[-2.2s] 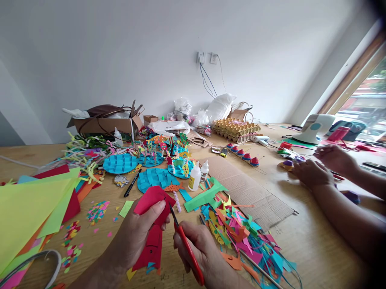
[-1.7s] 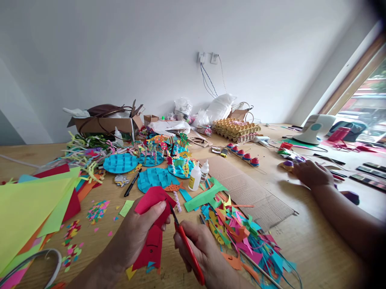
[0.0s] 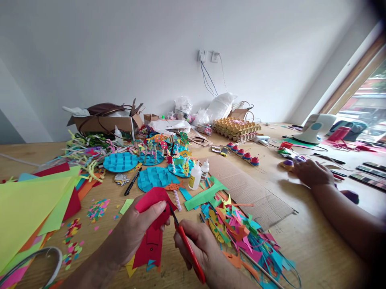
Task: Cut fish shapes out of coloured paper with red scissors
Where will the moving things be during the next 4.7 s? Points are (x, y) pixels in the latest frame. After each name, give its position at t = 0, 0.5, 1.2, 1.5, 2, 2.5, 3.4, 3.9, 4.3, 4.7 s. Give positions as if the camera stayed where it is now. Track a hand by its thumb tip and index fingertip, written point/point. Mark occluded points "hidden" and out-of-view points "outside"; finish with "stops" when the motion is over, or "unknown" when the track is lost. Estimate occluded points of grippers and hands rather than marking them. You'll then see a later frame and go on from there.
red paper piece with fish drawing: (156, 202) (157, 203) (162, 208) (162, 208) (160, 206) (160, 206) (158, 206) (159, 208) (158, 208) (153, 209)
left hand: (167, 202)/(169, 207) (167, 202)/(169, 209) (169, 206)/(168, 217) (169, 206)/(168, 214) (168, 204)/(169, 209) (170, 204)/(171, 209) (169, 204)/(170, 211) (170, 206)/(173, 212) (170, 206)/(172, 212) (165, 210)/(165, 211)
right hand: (170, 234)/(185, 253) (169, 232)/(185, 252) (177, 229)/(183, 254) (178, 229)/(179, 254) (173, 233)/(185, 254) (171, 234)/(184, 255) (171, 237)/(187, 255) (170, 236)/(185, 256) (171, 237)/(187, 255) (169, 243)/(188, 254)

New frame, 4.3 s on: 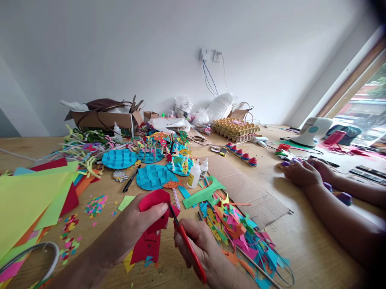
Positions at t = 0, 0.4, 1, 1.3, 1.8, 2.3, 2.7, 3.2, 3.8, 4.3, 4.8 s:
red-handled scissors: (186, 239) (182, 242) (184, 241) (186, 240) (187, 243) (188, 238) (190, 231) (188, 234) (185, 237) (188, 234) (188, 234)
red paper piece with fish drawing: (157, 205) (153, 206) (152, 206) (152, 208) (150, 211) (154, 204) (162, 187) (159, 189) (158, 194) (156, 200) (157, 204)
left hand: (170, 203)/(171, 209) (165, 207)/(164, 208) (164, 209)/(165, 213) (162, 213)/(163, 221) (160, 216)/(162, 225) (161, 214)/(157, 229) (166, 196)/(161, 200) (167, 197)/(162, 205) (161, 194)/(161, 196) (166, 205)/(168, 197) (170, 200)/(170, 201)
right hand: (170, 234)/(186, 251) (168, 239)/(187, 251) (169, 240)/(186, 254) (170, 242)/(191, 254) (170, 249)/(191, 259) (172, 238)/(189, 251) (175, 226)/(185, 247) (172, 232)/(185, 252) (172, 233)/(189, 249) (173, 229)/(186, 248) (172, 230)/(182, 250)

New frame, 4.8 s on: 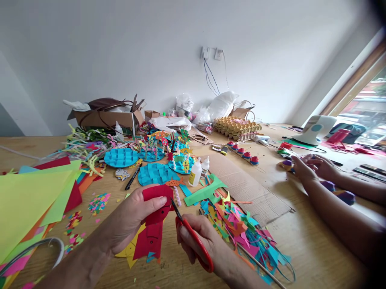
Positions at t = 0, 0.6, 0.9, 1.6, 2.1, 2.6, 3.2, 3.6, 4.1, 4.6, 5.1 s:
red-handled scissors: (189, 230) (189, 234) (188, 232) (189, 232) (189, 233) (187, 234) (184, 238) (185, 234) (187, 232) (186, 235) (184, 239)
left hand: (171, 197)/(172, 198) (177, 200)/(174, 197) (174, 200)/(172, 195) (175, 201)/(174, 197) (175, 200)/(173, 197) (172, 201)/(172, 200) (167, 208)/(164, 209) (168, 202)/(166, 204) (173, 196)/(171, 198) (170, 204)/(167, 204) (164, 208)/(161, 211)
right hand: (174, 226)/(184, 246) (177, 225)/(179, 246) (176, 223)/(179, 246) (178, 225)/(180, 247) (178, 224)/(182, 247) (172, 229)/(185, 248) (170, 234)/(186, 250) (169, 230)/(186, 246) (171, 225)/(182, 246) (170, 232)/(185, 248) (169, 238)/(188, 249)

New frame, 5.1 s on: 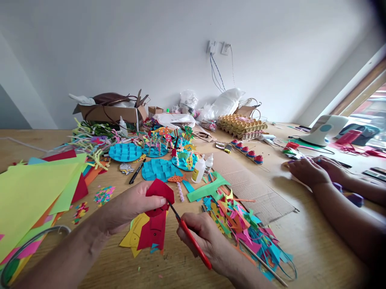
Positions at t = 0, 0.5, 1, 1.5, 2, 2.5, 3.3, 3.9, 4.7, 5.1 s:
red-handled scissors: (188, 233) (188, 232) (188, 232) (190, 227) (193, 229) (190, 228) (192, 231) (191, 229) (197, 237) (197, 238)
red paper piece with fish drawing: (160, 195) (160, 195) (160, 194) (164, 195) (168, 200) (166, 201) (169, 205) (169, 205) (180, 210) (179, 210)
left hand: (169, 202)/(166, 205) (168, 199)/(165, 203) (169, 199)/(167, 202) (174, 192)/(173, 192) (179, 195)/(176, 193) (179, 196)/(176, 193) (179, 194)/(179, 195) (178, 193)/(174, 196) (181, 198)/(180, 202) (180, 195)/(179, 204)
right hand: (173, 231)/(191, 243) (172, 229)/(191, 242) (172, 230)/(191, 243) (175, 221)/(186, 239) (181, 218)/(181, 240) (175, 222)/(187, 240) (174, 224)/(186, 239) (176, 219)/(184, 239) (180, 215)/(180, 247) (179, 218)/(173, 243)

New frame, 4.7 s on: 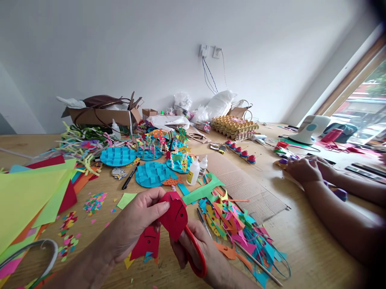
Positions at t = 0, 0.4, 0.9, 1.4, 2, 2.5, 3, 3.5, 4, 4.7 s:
red-handled scissors: (192, 243) (191, 243) (190, 244) (190, 246) (190, 246) (188, 243) (183, 242) (183, 245) (189, 237) (187, 222)
red paper piece with fish drawing: (174, 215) (172, 216) (173, 216) (172, 219) (170, 223) (164, 230) (153, 240) (145, 245) (142, 253) (154, 255)
left hand: (174, 202)/(173, 207) (173, 200)/(173, 210) (174, 200)/(173, 208) (175, 202)/(172, 211) (174, 205)/(172, 213) (170, 210)/(167, 215) (162, 220)/(156, 227) (155, 225)/(149, 232) (152, 233)/(146, 243) (170, 237)/(169, 234)
right hand: (173, 221)/(175, 254) (172, 224)/(167, 250) (173, 227)/(168, 251) (172, 227)/(163, 248) (170, 227)/(165, 250) (171, 229)/(177, 253) (170, 239)/(187, 252) (166, 247)/(188, 254) (175, 239)/(194, 249) (172, 237)/(179, 230)

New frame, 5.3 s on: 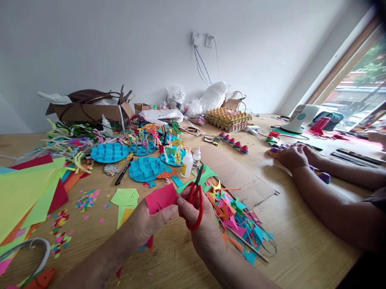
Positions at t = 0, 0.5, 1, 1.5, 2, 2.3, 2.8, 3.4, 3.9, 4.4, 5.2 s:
red-handled scissors: (195, 197) (192, 198) (183, 211) (173, 227) (172, 227) (173, 227) (173, 225) (175, 225) stops
red paper piece with fish drawing: (162, 198) (157, 196) (146, 190) (143, 191) (144, 192) (144, 192) (144, 192) (143, 191) (143, 191) (143, 191) (143, 185)
left hand: (178, 207)/(172, 215) (168, 199)/(162, 212) (159, 190)/(158, 199) (160, 189)/(161, 191) (160, 190)/(160, 187) (159, 189)/(160, 188) (159, 190)/(160, 187) (160, 187)/(161, 187) (159, 188)/(160, 188) (159, 187)/(160, 186) (160, 187)/(163, 190)
right hand: (178, 198)/(183, 197) (174, 202)/(180, 198) (171, 206)/(173, 217) (161, 217)/(170, 232) (161, 214)/(167, 232) (161, 216)/(168, 232) (162, 214)/(167, 233) (160, 215)/(168, 235) (160, 214)/(168, 234) (161, 215)/(167, 234) (165, 217)/(174, 233)

